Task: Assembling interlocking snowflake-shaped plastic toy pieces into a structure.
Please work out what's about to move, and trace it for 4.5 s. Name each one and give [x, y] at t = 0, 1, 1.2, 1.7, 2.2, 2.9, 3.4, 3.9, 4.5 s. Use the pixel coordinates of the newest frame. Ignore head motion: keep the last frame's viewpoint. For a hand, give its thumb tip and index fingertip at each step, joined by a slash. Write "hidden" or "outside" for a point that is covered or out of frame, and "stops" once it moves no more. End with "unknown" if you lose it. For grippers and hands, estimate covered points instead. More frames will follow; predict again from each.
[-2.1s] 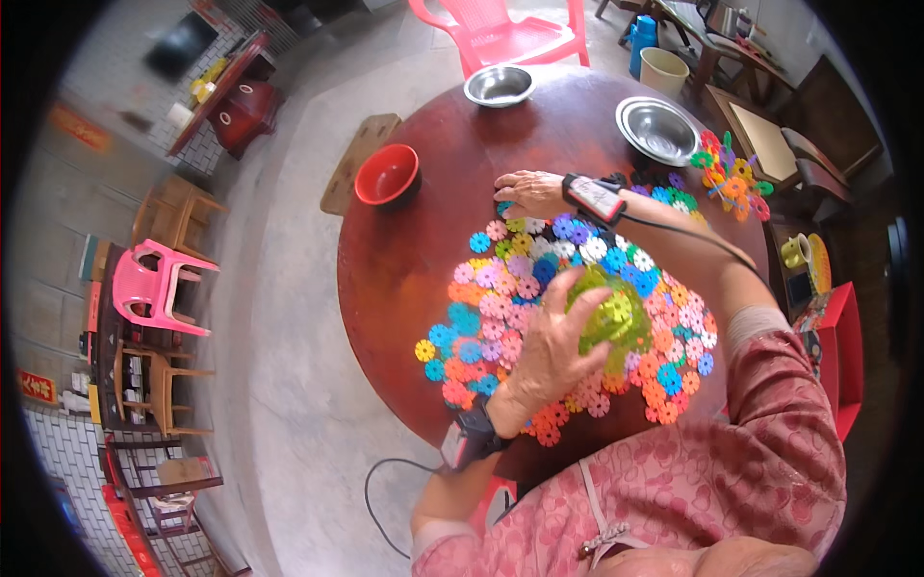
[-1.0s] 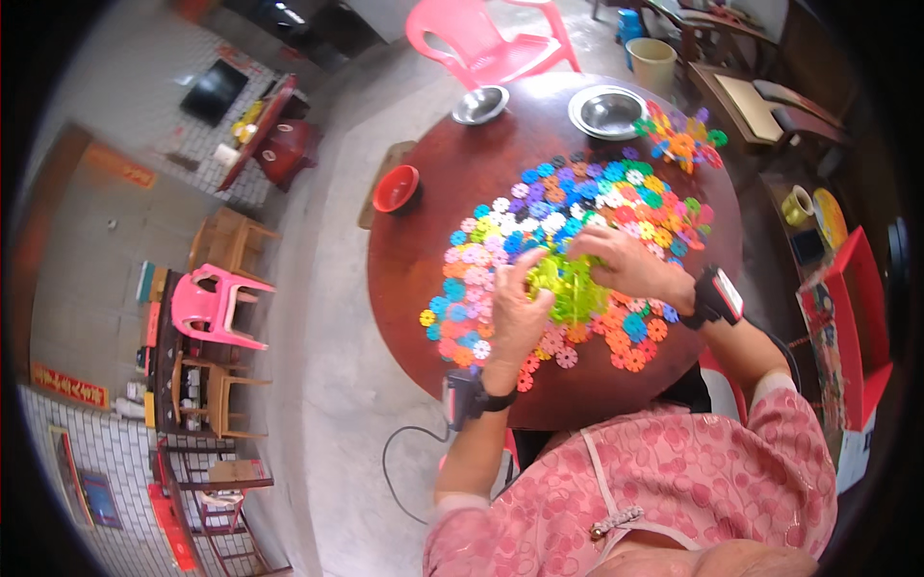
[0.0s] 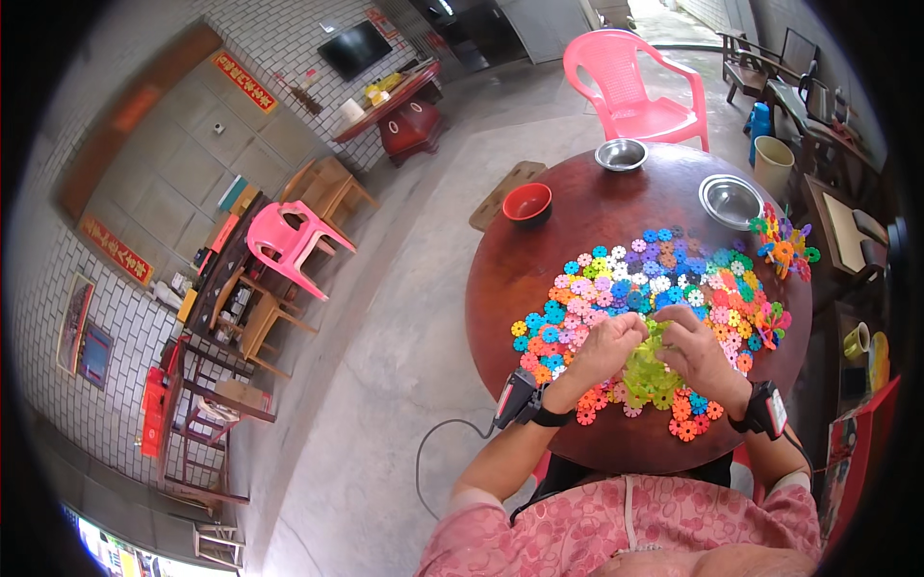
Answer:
large lime-green snowflake structure: [650, 369] [659, 400] [659, 415] [645, 437] [633, 414] [628, 391] [630, 374] [660, 317] [664, 311]
left hand: [638, 333]/[639, 339] [651, 365]/[645, 350] [654, 377]/[651, 360] [644, 397]/[635, 392] [652, 379]/[651, 380] [650, 404]/[647, 397] [642, 400]/[650, 390] [638, 381]/[639, 380] [652, 392]/[647, 385]
right hand: [660, 349]/[670, 338] [650, 395]/[655, 342] [648, 410]/[646, 350] [647, 425]/[643, 387] [638, 406]/[622, 356] [639, 412]/[632, 376] [645, 408]/[631, 372] [676, 339]/[673, 296] [680, 329]/[696, 270]

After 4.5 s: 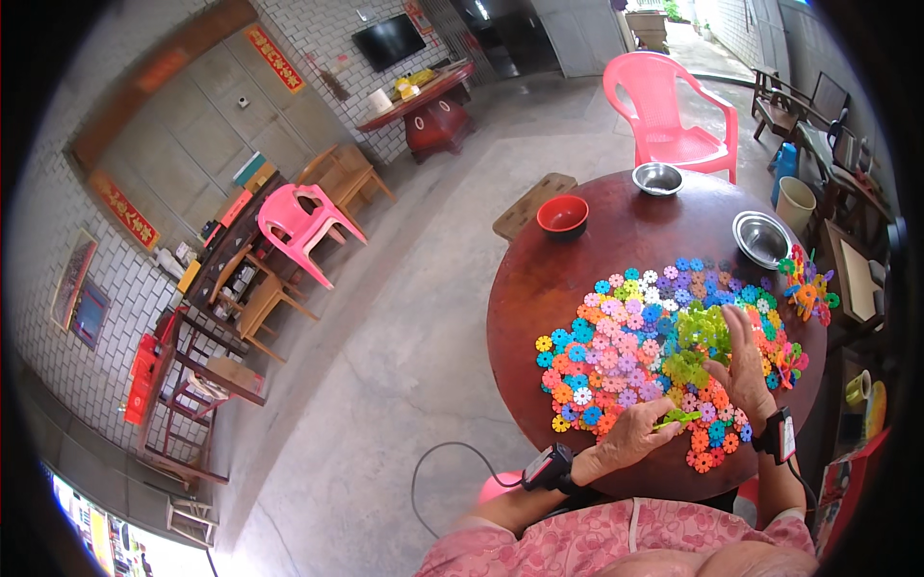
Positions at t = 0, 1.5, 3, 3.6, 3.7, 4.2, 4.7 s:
small lime-green snowflake cluster: [677, 418] [670, 442] [627, 413] [617, 390] stops
left hand: [675, 420]/[669, 413] [665, 439]/[660, 450] [652, 416]/[644, 407] [638, 390]/[637, 369] [641, 394]/[641, 376] [632, 385]/[631, 373] [632, 386]/[631, 377]
right hand: [707, 360]/[729, 303] [669, 449]/[677, 444] [676, 423]/[683, 401] [721, 504]/[706, 494] [719, 498]/[703, 489] [700, 412]/[690, 395] [745, 445]/[765, 385]

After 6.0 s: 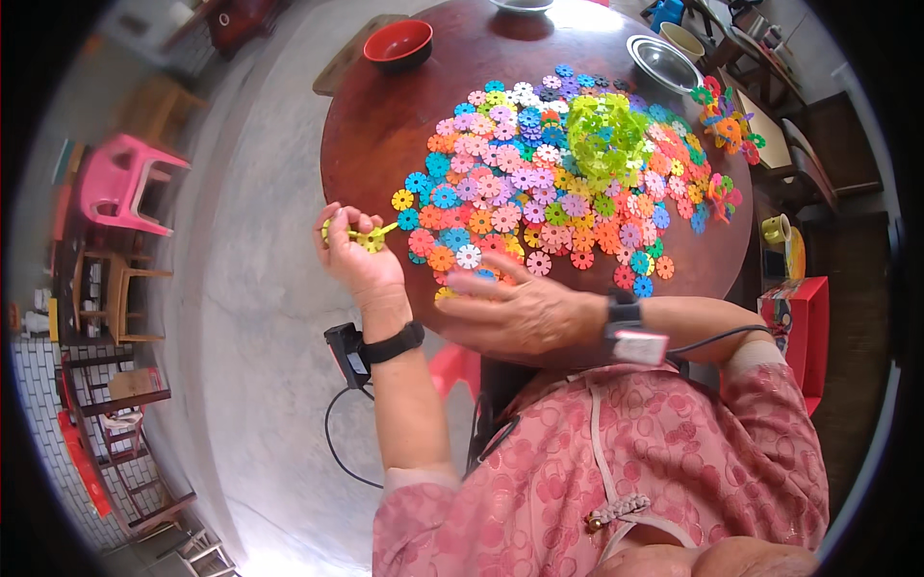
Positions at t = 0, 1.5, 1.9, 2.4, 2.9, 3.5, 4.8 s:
small lime-green snowflake cluster: [361, 237] [424, 231] [485, 246] [533, 257] [589, 289] [564, 296] hidden
pile of colorful snowflake pieces: [543, 185] [565, 166] [576, 170] [574, 172] [571, 164] stops
left hand: [346, 205]/[340, 200] [390, 189]/[401, 184] [467, 197]/[476, 197] [517, 212]/[548, 211] [613, 299]/[595, 275] [584, 301]/[580, 288] [591, 305]/[586, 304]
right hand: [497, 328]/[465, 315] [520, 286]/[499, 278] [638, 357]/[611, 346] [628, 244]/[625, 228] [594, 293]/[602, 282] [602, 277]/[599, 272] [592, 289]/[589, 295]

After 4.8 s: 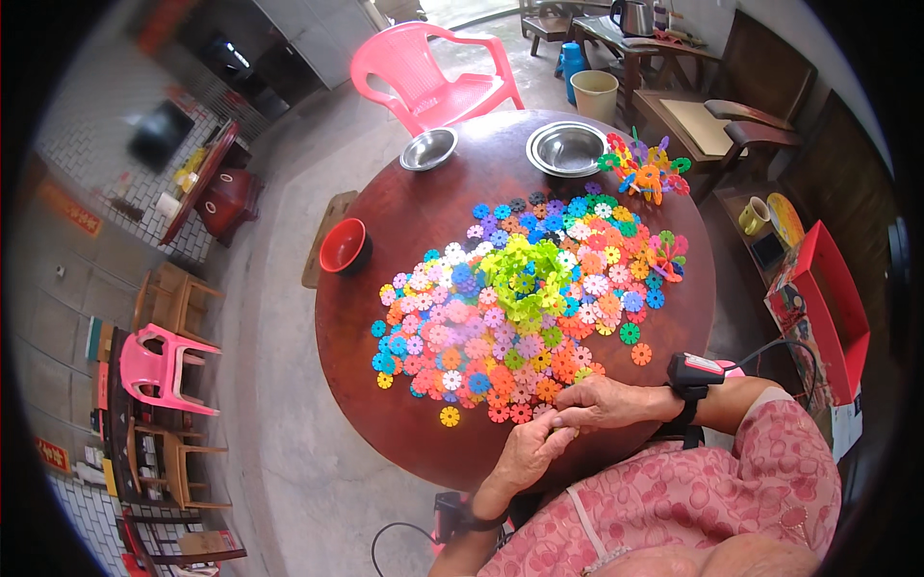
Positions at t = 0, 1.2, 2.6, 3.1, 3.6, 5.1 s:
large lime-green snowflake structure: [525, 278] [525, 278] [525, 278] [525, 278] [525, 278] [534, 298]
left hand: [567, 425]/[566, 423] [577, 425]/[560, 381] [573, 421]/[564, 415] [567, 422]/[570, 426] [562, 428]/[574, 423] [506, 394]/[497, 376]
right hand: [558, 415]/[563, 416] [559, 435]/[557, 418] [560, 409]/[573, 398] [565, 417]/[573, 422] [567, 413]/[579, 418] [547, 314]/[548, 286]

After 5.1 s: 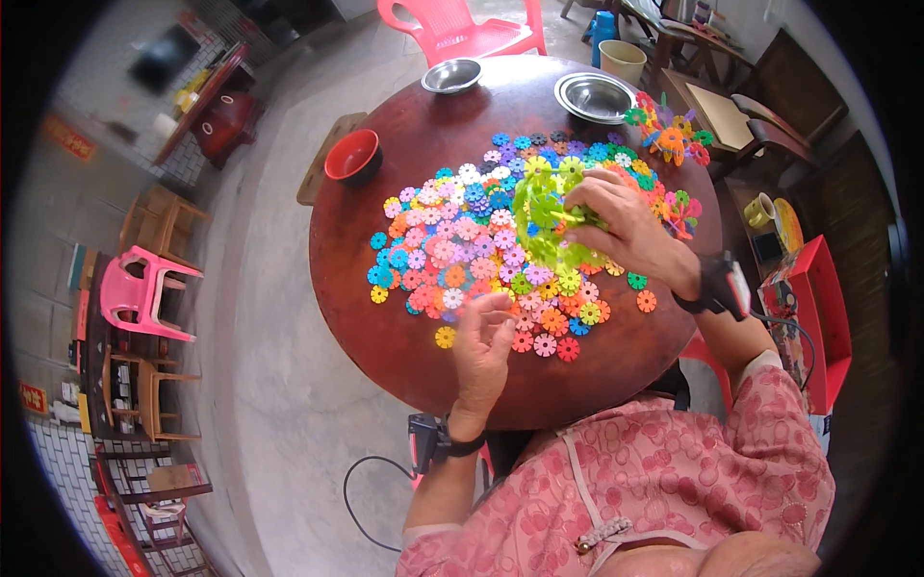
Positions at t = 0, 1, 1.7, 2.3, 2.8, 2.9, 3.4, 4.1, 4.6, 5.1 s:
large lime-green snowflake structure: [556, 216] [583, 374] [601, 397] [558, 279] [556, 261] [558, 255] [552, 237] stops
small lime-green snowflake cluster: hidden hidden [565, 389] [526, 325] [542, 336] [546, 338] [550, 352] [550, 375] [535, 379] [519, 338]
lime-green snowflake piece: hidden hidden hidden hidden hidden hidden hidden hidden [588, 363] [581, 335]
left hand: [511, 318]/[503, 297] [560, 344]/[564, 332] [568, 369]/[565, 366] [546, 331]/[531, 313] [560, 339]/[551, 329] [561, 345]/[554, 332] [573, 356]/[562, 340] [566, 381]/[572, 363] [549, 383]/[550, 383] [543, 342]/[526, 315]
right hand: [567, 235]/[573, 207] [581, 351]/[579, 324] [586, 365]/[575, 359] [591, 276]/[597, 271] [574, 304]/[570, 235] [575, 292]/[581, 215] [563, 350]/[563, 322] [565, 372]/[558, 361] [569, 359]/[573, 365] [567, 328]/[562, 317]

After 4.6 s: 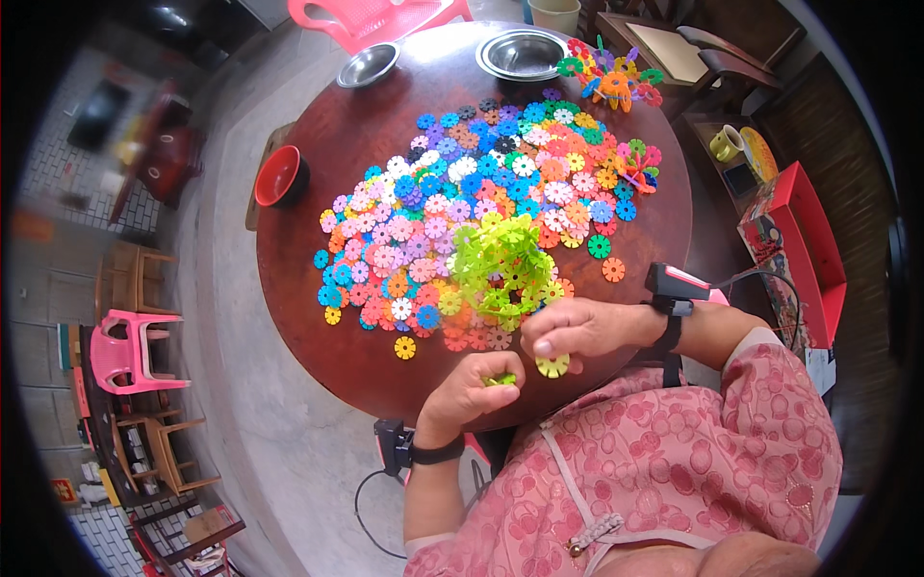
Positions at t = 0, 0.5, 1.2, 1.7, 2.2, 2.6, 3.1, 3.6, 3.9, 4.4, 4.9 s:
large lime-green snowflake structure: [502, 265] [502, 265] [502, 265] [502, 265] [502, 265] [502, 265] [502, 265] [502, 265] [502, 265] [502, 265] [494, 210]
small lime-green snowflake cluster: [502, 381] [482, 335] [530, 350] [533, 359] [488, 340] [500, 340] [523, 354] [527, 362] [560, 293] hidden hidden
lime-green snowflake piece: [552, 362] [541, 332] [526, 293] stops
left hand: [518, 383]/[521, 380] [507, 335]/[484, 308] [549, 350]/[518, 295] [531, 341]/[540, 356] [483, 320]/[498, 318] [524, 341]/[509, 312] [542, 359]/[530, 345] [539, 375]/[538, 368] [531, 348]/[526, 357] [483, 322]/[463, 287] [483, 322]/[479, 297]
right hand: [533, 357]/[540, 359] [531, 315]/[523, 306] [522, 343]/[527, 335] [522, 343]/[529, 343] [521, 292]/[524, 289] [524, 304]/[515, 286] [533, 357]/[532, 345] [530, 365]/[543, 356] [553, 286]/[571, 305] [538, 284]/[554, 265] [530, 248]/[520, 235]

